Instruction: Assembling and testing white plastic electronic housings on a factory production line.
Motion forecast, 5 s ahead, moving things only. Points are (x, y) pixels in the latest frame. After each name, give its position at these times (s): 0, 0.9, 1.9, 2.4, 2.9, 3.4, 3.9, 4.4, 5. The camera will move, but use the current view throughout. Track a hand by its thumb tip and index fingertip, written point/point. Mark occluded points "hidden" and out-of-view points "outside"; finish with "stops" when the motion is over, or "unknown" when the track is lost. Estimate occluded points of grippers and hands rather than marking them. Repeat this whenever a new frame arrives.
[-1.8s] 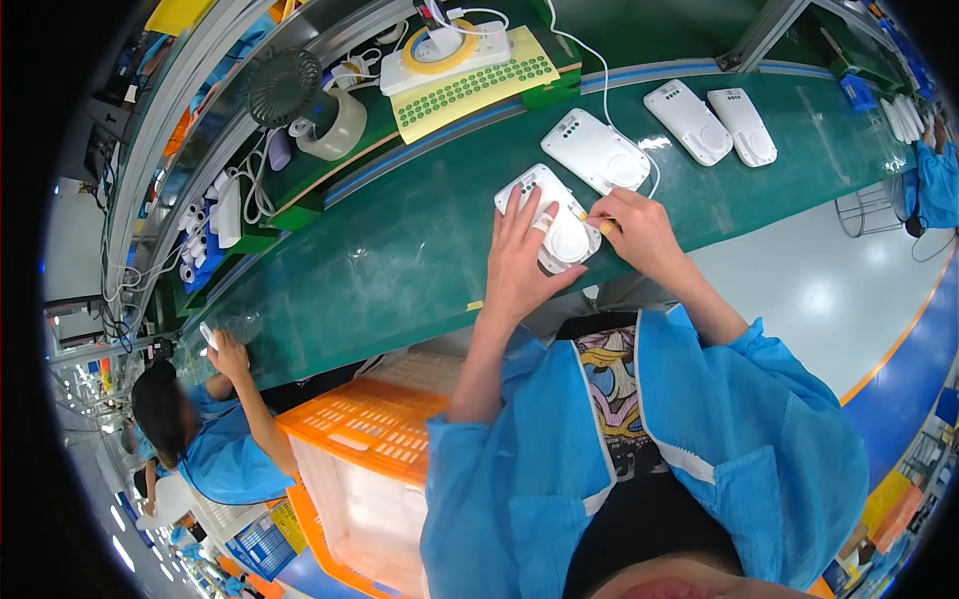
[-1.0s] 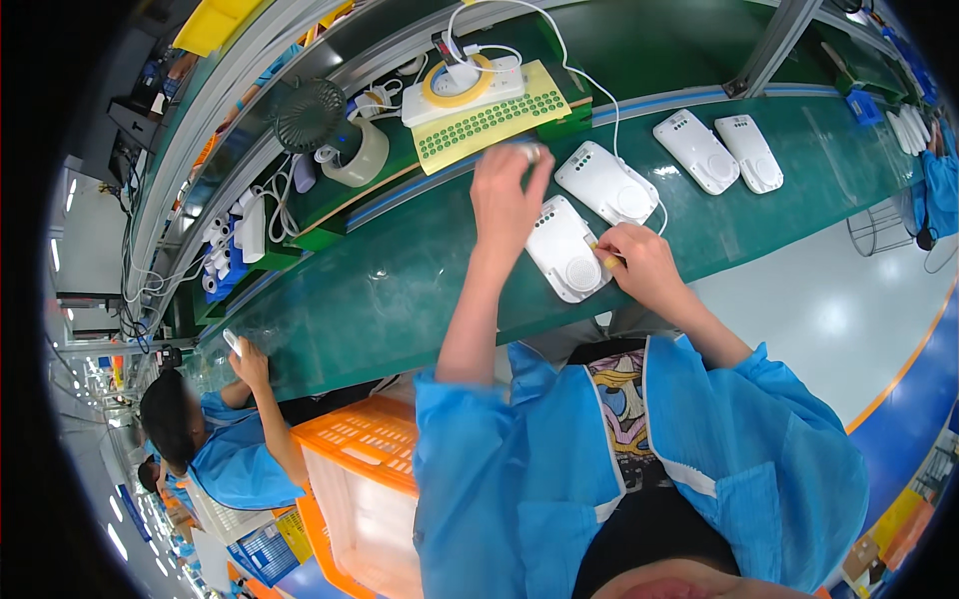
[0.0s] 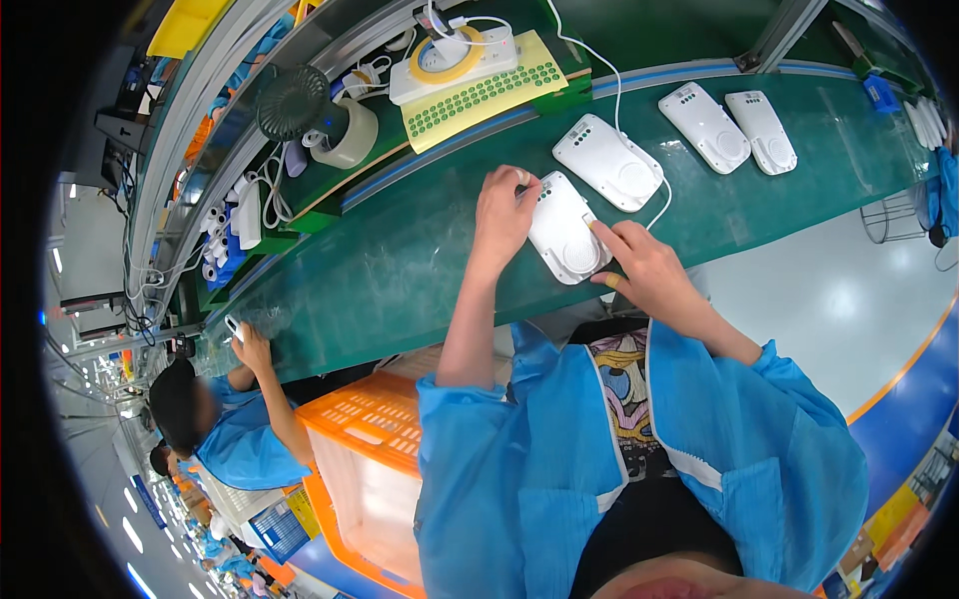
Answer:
white plastic housing: (566, 228) (563, 228) (544, 242) stops
white plastic housing: (608, 162) (608, 162) (610, 171) (595, 193) (598, 197) (598, 197) (598, 196) (603, 199) (587, 190)
white charging cable: (619, 96) (604, 91) (613, 98) (604, 105) (599, 96) (596, 93) (598, 96) (596, 95) (602, 101)
left hand: (536, 190)/(534, 186) (535, 193)/(522, 175) (639, 226)/(622, 178) (619, 250)/(610, 204) (584, 171)/(574, 159) (536, 88)/(530, 80) (559, 159)/(555, 157) (571, 155)/(568, 153) (628, 233)/(620, 184)
right hand: (600, 279)/(597, 225) (612, 239)/(609, 227) (668, 182)/(668, 175) (637, 202)/(646, 201) (631, 200)/(641, 200) (630, 199)/(639, 199) (629, 199)/(637, 197) (628, 199)/(637, 197) (638, 241)/(627, 193)

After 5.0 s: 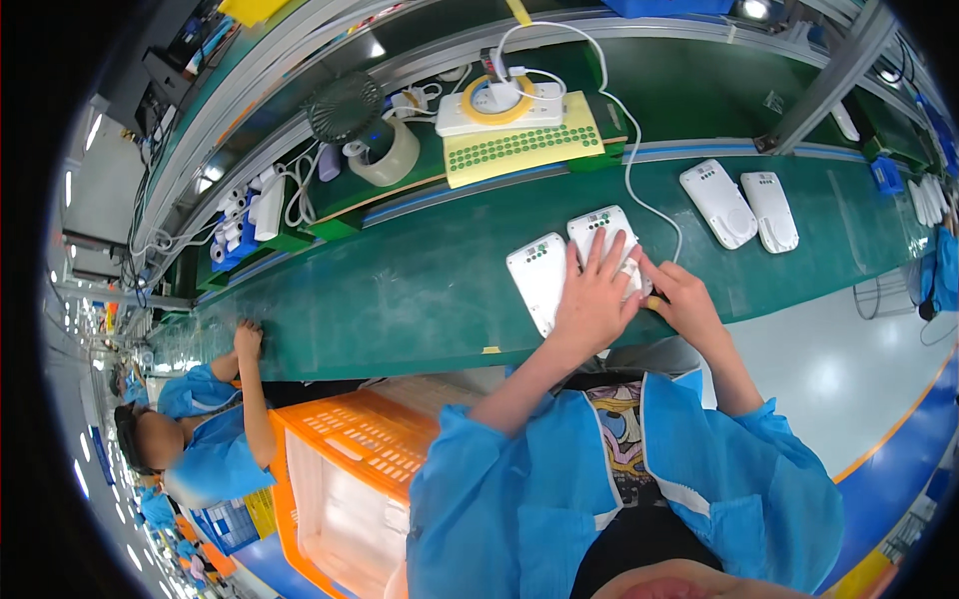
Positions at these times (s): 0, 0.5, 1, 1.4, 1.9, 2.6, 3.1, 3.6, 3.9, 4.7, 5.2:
white plastic housing: (541, 282) (500, 269) (470, 279) stops
white plastic housing: (608, 252) (570, 253) (488, 265) stops
white plastic housing: (718, 204) (715, 202) (602, 246) (593, 262) (594, 266) (595, 269) (595, 269) (596, 269) (602, 271) (573, 256) (542, 260)
white plastic housing: (769, 211) (769, 211) (769, 211) (769, 211) (769, 211) (769, 211) (769, 211) (769, 211) (769, 211) (761, 206) (654, 248)
white charging cable: (629, 168) (664, 147) (624, 153) (625, 175) (618, 178) (616, 172) (621, 171) (617, 170) (625, 174) (658, 126) (624, 150)
left hand: (634, 295)/(634, 248) (569, 279)/(572, 254) (632, 301)/(613, 238) (634, 313)/(607, 252) (632, 313)/(610, 257) (582, 149)/(580, 137) (582, 194)/(579, 187) (577, 226)/(578, 219) (592, 260)/(599, 241) (596, 273)/(589, 242) (648, 303)/(627, 241)
right hand: (641, 304)/(638, 257) (737, 191)/(734, 180) (651, 244)/(652, 238) (634, 282)/(644, 283) (628, 285)/(638, 286) (626, 280)/(636, 281) (627, 280)/(637, 282) (626, 281)/(634, 280) (622, 316)/(631, 270) (755, 190)/(753, 178) (682, 209)/(675, 200)

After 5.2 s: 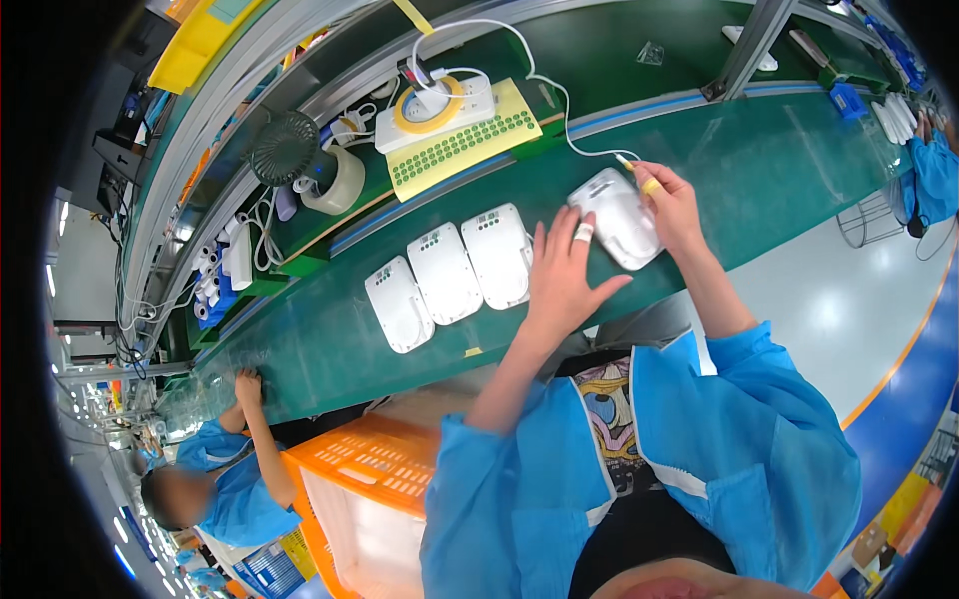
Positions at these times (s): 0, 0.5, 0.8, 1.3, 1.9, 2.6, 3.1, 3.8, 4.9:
white plastic housing: (399, 304) (399, 304) (399, 304) (399, 304) (399, 304) (399, 304) (399, 304) (399, 304) (265, 368)
white plastic housing: (445, 274) (445, 274) (445, 274) (445, 274) (445, 274) (445, 274) (445, 274) (445, 274) (277, 352)
white plastic housing: (501, 256) (501, 256) (501, 256) (501, 256) (501, 256) (501, 256) (501, 256) (501, 256) (291, 336)
white plastic housing: (617, 219) (582, 241) (578, 244) (580, 245) (568, 242) (575, 244) (566, 235) (553, 225) (308, 320)
white charging cable: (568, 127) (570, 148) (576, 150) (567, 149) (563, 145) (564, 149) stops
left hand: (620, 276)/(586, 217) (605, 285)/(580, 225) (602, 288)/(578, 229) (594, 264)/(572, 228) (526, 131)/(522, 126) (548, 204)/(546, 199) (611, 263)/(599, 221) (602, 255)/(593, 214) (332, 330)/(328, 309)
right hand: (639, 173)/(630, 167) (623, 245)/(627, 241) (619, 245)/(629, 244) (609, 244)/(616, 244) (605, 242)/(612, 242) (606, 245)/(614, 243) (613, 245)/(616, 238) (610, 270)/(599, 240) (617, 252)/(612, 226)

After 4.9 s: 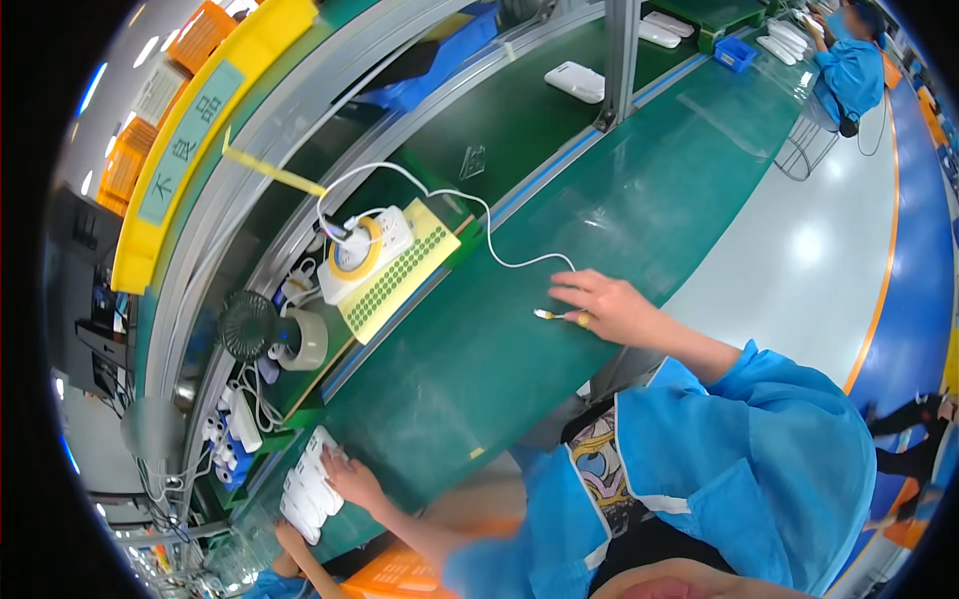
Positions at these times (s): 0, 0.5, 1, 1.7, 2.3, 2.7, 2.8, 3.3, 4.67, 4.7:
white plastic housing: (575, 82) (575, 82) (557, 83) (556, 231) (559, 247) (558, 276) (561, 278) hidden (566, 284) (565, 285)
white charging cable: (490, 243) (488, 241) (486, 219) (481, 228) (482, 223) stops
left hand: (348, 467)/(337, 450) (523, 348)/(513, 312) (504, 275)/(509, 276) (507, 280)/(516, 274) (464, 286)/(471, 283) (515, 296)/(521, 291) (525, 301)/(530, 296) (535, 302)/(543, 292) stops
right hand: (568, 317)/(554, 296) (564, 145)/(563, 100) (545, 111)/(567, 77) (577, 192)/(574, 180) (570, 251)/(551, 229) (564, 255)/(543, 233) (564, 255)/(545, 237) unknown

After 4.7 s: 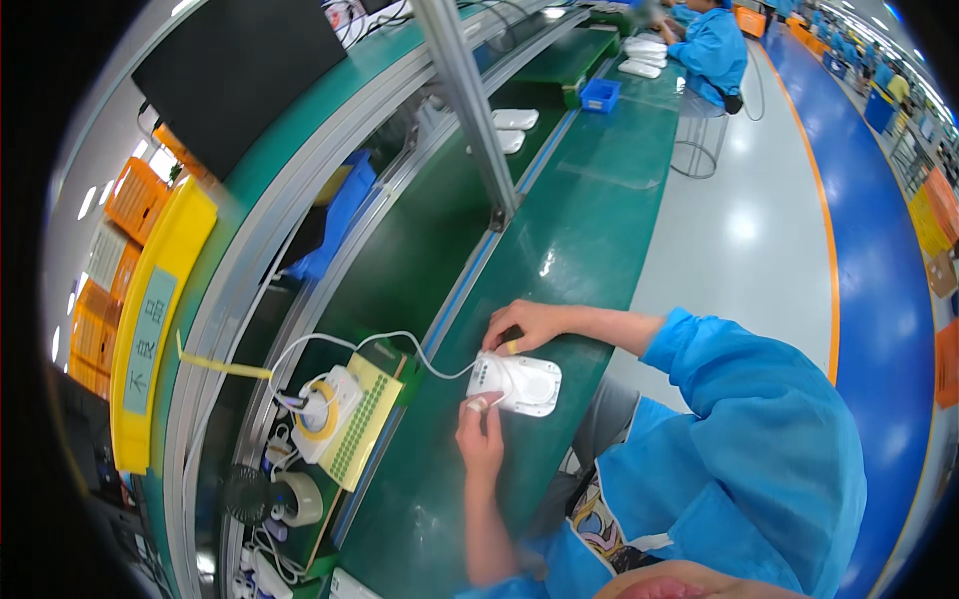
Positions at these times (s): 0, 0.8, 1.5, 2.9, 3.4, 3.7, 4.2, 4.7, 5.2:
white plastic housing: (515, 383) (514, 384) (512, 384) (507, 388) (505, 392) (503, 391) (502, 391) (488, 389) (488, 389)
white plastic housing: (505, 141) (505, 141) (505, 141) (505, 141) (505, 141) (505, 141) (505, 141) (505, 141) (442, 196)
right hand: (500, 355)/(487, 351) (502, 355)/(488, 351) (507, 343)/(493, 340) (508, 340)/(492, 336) (509, 341)/(493, 337) (506, 345)/(492, 341) (506, 347)/(491, 342) (472, 266)/(456, 244) (456, 206)/(477, 161)

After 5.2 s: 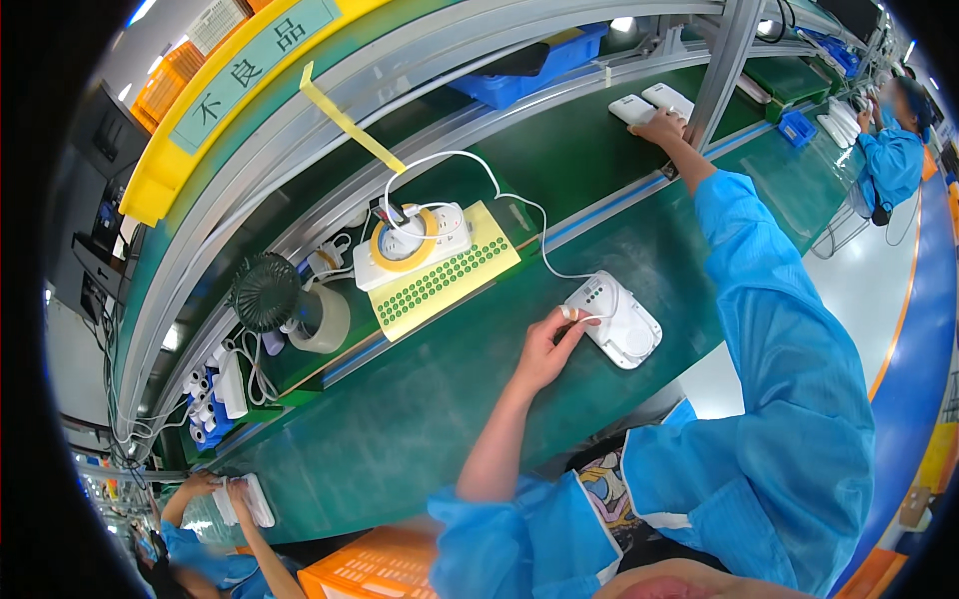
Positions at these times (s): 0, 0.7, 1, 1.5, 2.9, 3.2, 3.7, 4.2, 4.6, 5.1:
white plastic housing: (614, 319) (614, 319) (614, 319) (614, 319) (614, 319) (533, 369) (542, 384) (542, 391) stops
white plastic housing: (637, 114) (574, 326) stops
white plastic housing: (670, 100) (670, 100) (670, 100) (702, 140) (620, 288) stops
white charging cable: (544, 244) (532, 237) (569, 220) (537, 242) (541, 257) (590, 221) (546, 251) (555, 258) stops
left hand: (586, 324)/(592, 318) (563, 328)/(568, 321) (573, 323)/(578, 317) (573, 322)/(576, 313) (569, 395)/(566, 382) (560, 383)/(525, 352) (560, 402)/(521, 367) (557, 413)/(536, 379) (559, 415)/(539, 382) (392, 324)/(383, 316)
right hand: (629, 131)/(668, 106) (693, 206)/(692, 200) (696, 125)/(709, 103) (704, 157)/(723, 135) (574, 392)/(562, 374) (699, 263)/(687, 250) (594, 372)/(593, 367) (583, 386)/(593, 383) (575, 391)/(583, 387) (577, 395)/(585, 389)

